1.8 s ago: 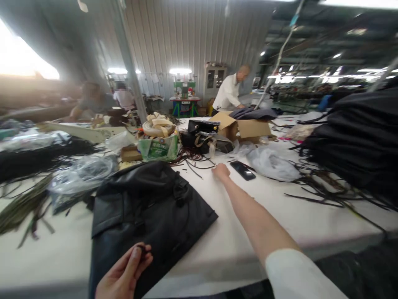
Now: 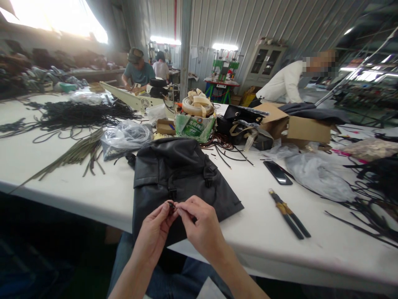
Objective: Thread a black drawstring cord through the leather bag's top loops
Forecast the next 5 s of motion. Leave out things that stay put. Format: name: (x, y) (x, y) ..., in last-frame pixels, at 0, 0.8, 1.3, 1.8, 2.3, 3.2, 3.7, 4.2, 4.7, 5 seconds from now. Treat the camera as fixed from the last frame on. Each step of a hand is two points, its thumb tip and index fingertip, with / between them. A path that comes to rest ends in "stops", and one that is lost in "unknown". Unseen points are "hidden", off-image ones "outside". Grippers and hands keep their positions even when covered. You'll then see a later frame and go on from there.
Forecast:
small black leather loop piece: (171, 207) (171, 207) (170, 207) (171, 207) (175, 213) (181, 218) (183, 218) (180, 219) (181, 218) (173, 222)
short black cord: (188, 214) (183, 215) (177, 210) (175, 210) (181, 215) (186, 219) (189, 219) (184, 220) (185, 219) (178, 220)
left hand: (169, 205)/(170, 202) (171, 207)/(172, 204) (171, 207)/(174, 205) (172, 208)/(175, 206) (180, 214)/(180, 212) (183, 221)/(190, 215) (183, 221)/(189, 218) (184, 221)/(188, 234) (175, 220)/(181, 221) (172, 222)/(177, 228)
right hand: (181, 209)/(172, 210) (181, 210)/(172, 214) (180, 211)/(174, 221) (179, 209)/(173, 214) (189, 220)/(178, 217) (192, 225)/(185, 222) (192, 223)/(187, 220) (190, 227)/(183, 221) (195, 220)/(184, 214) (193, 223)/(178, 217)

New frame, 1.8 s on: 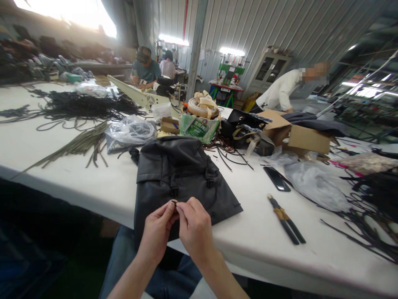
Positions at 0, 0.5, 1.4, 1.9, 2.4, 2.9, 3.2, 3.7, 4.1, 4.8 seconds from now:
small black leather loop piece: (174, 203) (179, 210) (184, 215) (187, 215) (183, 216) (185, 215) (177, 218) (166, 231) stops
short black cord: (178, 207) (185, 212) (189, 216) (192, 217) (188, 218) (189, 216) (181, 216) (180, 221) stops
left hand: (176, 204)/(178, 204) (184, 211)/(183, 209) (187, 217)/(194, 213) (188, 218)/(193, 215) (187, 218)/(191, 231) (180, 216)/(185, 217) (175, 218)/(180, 225) (174, 223)/(172, 236) (168, 220)/(170, 229) (176, 221)/(178, 225)
right hand: (183, 207)/(176, 211) (192, 217)/(183, 213) (195, 223)/(189, 219) (195, 221)/(191, 217) (193, 224)/(187, 218) (198, 218)/(188, 211) (195, 221)/(182, 214) (195, 224)/(181, 220) (198, 227)/(183, 219) (244, 183)/(246, 176)

